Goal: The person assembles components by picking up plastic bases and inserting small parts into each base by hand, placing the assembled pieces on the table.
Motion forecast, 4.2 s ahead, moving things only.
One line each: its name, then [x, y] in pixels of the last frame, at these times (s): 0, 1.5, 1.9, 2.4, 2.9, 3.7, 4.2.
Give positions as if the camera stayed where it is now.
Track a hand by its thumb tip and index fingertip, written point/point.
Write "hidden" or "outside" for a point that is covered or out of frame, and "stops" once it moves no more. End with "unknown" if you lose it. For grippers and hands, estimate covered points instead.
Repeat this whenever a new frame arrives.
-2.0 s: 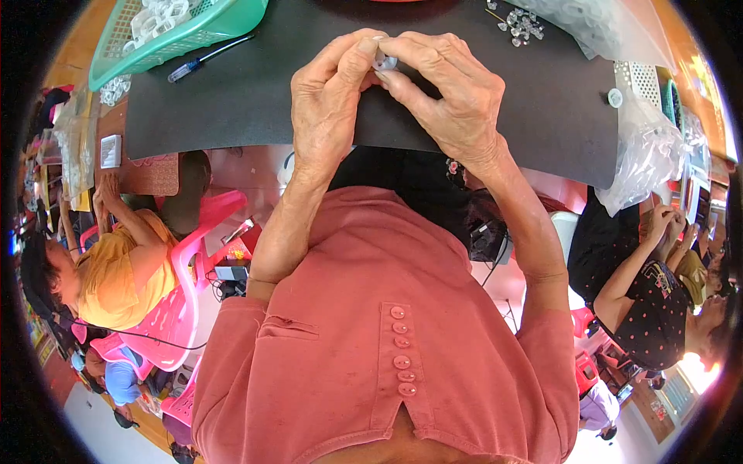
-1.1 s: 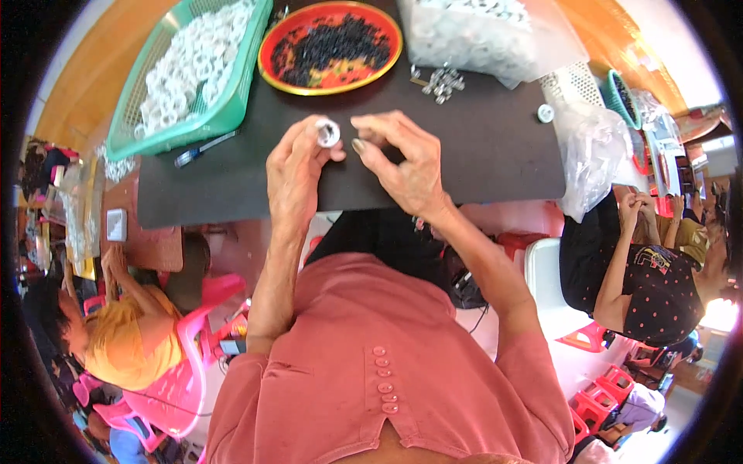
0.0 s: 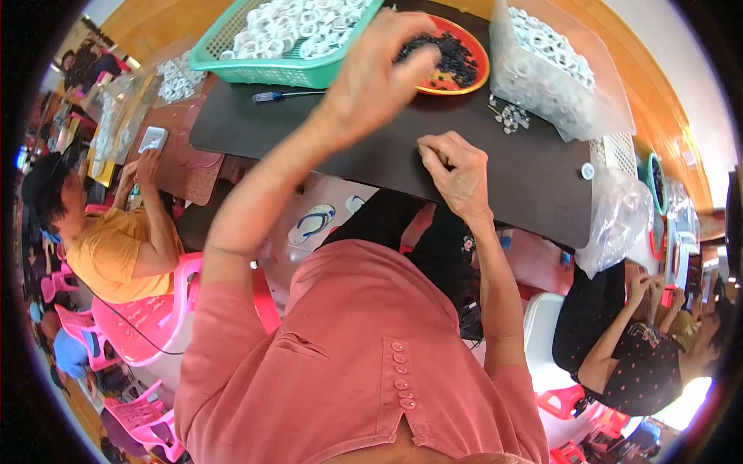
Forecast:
handful of white plastic bases: hidden hidden hidden [435, 43] [385, 94] [373, 90] [361, 90]
left hand: [432, 55]/[429, 28] [319, 32]/[324, 12] outside [432, 7]/[421, 22] [385, 110]/[401, 80] [374, 117]/[387, 77] [373, 143]/[379, 112]
right hand: [427, 154]/[426, 145] [418, 162]/[418, 152] [411, 164]/[410, 154] [418, 161]/[418, 153] [417, 162]/[418, 155] [420, 152]/[419, 143] [403, 109]/[406, 97]

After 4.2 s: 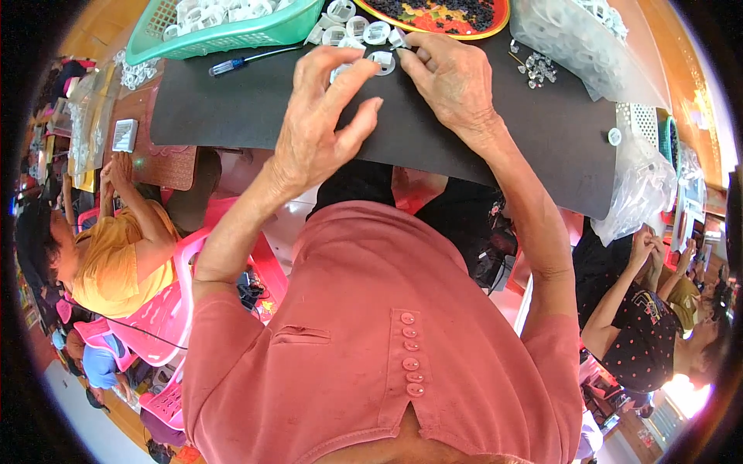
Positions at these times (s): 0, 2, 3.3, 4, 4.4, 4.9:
white round plastic base: [397, 38] [441, 78] [451, 87] stops
left hand: [370, 105]/[375, 69] [424, 60]/[439, 61] [424, 76]/[443, 66] [424, 84]/[442, 77] [422, 81]/[440, 74] [431, 82]/[448, 74]
right hand: [406, 56]/[409, 41] [453, 87]/[459, 75] [466, 83]/[466, 67] [459, 87]/[460, 73] [464, 19]/[458, 9] [444, 17]/[440, 12]

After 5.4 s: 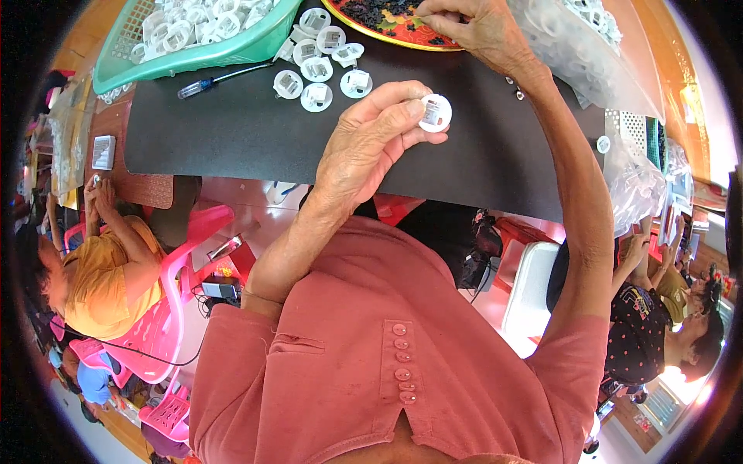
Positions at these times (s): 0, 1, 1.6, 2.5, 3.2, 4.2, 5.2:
small black insert: hidden hidden [442, 53] [431, 93] [436, 91] [434, 93] [434, 98]
right hand: [435, 18]/[430, 12] [412, 25]/[417, 21] [454, 57]/[451, 51] [445, 99]/[444, 87] [448, 96]/[442, 84] [452, 97]/[447, 84] [444, 111]/[444, 99]

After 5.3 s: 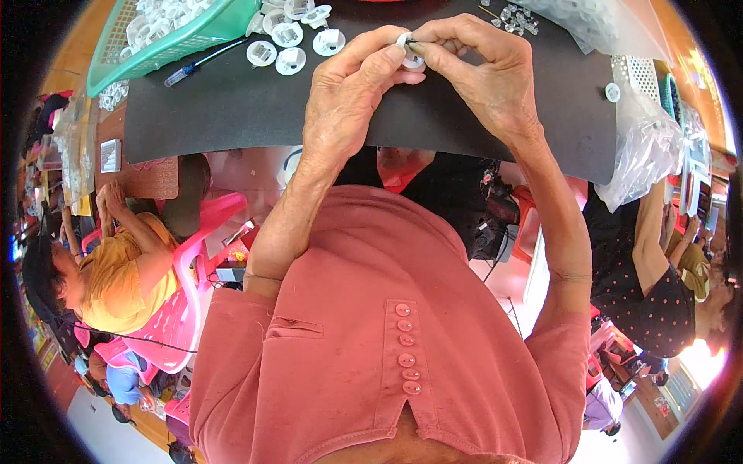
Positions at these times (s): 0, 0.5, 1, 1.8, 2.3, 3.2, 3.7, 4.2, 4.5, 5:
white round plastic base: [329, 42] [329, 42] [329, 42] [329, 42] [329, 42] [329, 42] [329, 42] [338, 43] [354, 37] [389, 51]
small black insert: [410, 41] [418, 34] [409, 43] [406, 51] [402, 58] hidden hidden hidden hidden hidden
right hand: [425, 52]/[424, 40] [427, 39]/[428, 34] [426, 40]/[430, 44] [412, 75]/[413, 48] [405, 84]/[408, 42] [444, 88]/[451, 66] [437, 40]/[428, 17] [345, 49]/[339, 35] [369, 45]/[369, 32] [410, 44]/[402, 39]

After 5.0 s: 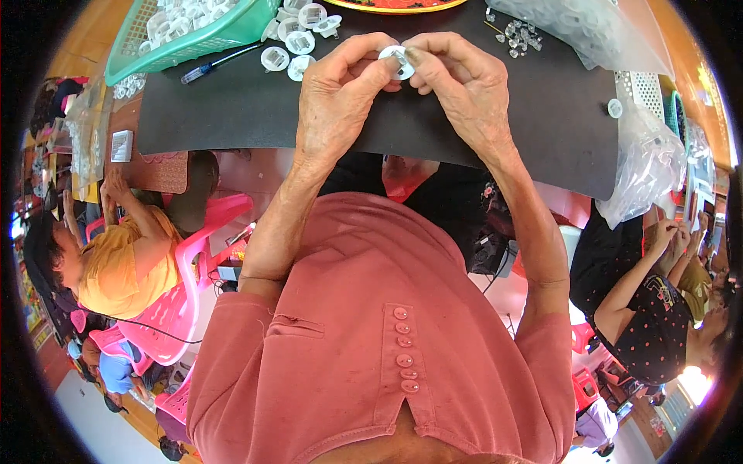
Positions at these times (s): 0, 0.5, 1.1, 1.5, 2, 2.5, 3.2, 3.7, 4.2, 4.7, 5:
small black insert: hidden hidden hidden hidden hidden hidden hidden outside [393, 36] [395, 41] [394, 44]
left hand: [392, 63]/[396, 47] [385, 55]/[401, 46] [366, 49]/[387, 40] [368, 53]/[389, 42] [373, 52]/[393, 42] unknown
right hand: [415, 56]/[408, 51] [423, 52]/[413, 53] [415, 28]/[411, 25] outside outside outside outside outside [405, 42]/[398, 31] [409, 49]/[404, 37] [413, 50]/[408, 37]

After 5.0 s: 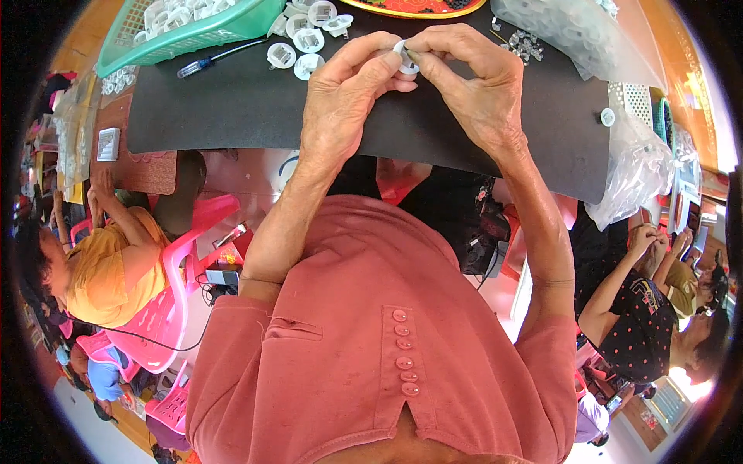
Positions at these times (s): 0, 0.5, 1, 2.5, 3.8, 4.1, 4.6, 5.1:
white round plastic base: [406, 58] [412, 64] [408, 61] [414, 69] [400, 60] [415, 64] outside hidden
small black insert: [405, 49] [414, 53] [410, 54] [415, 68] [402, 60] [419, 64] hidden hidden
left hand: [393, 56]/[403, 41] [401, 62]/[410, 47] [396, 61]/[409, 49] [395, 56]/[414, 53] [381, 50]/[405, 47] [397, 55]/[416, 47] [396, 58]/[415, 54] [372, 82]/[395, 80]
right hand: [423, 56]/[420, 43] [426, 57]/[424, 44] [427, 67]/[425, 48] [419, 84]/[417, 57] [410, 90]/[414, 54] [420, 90]/[425, 48] outside [361, 30]/[356, 21]

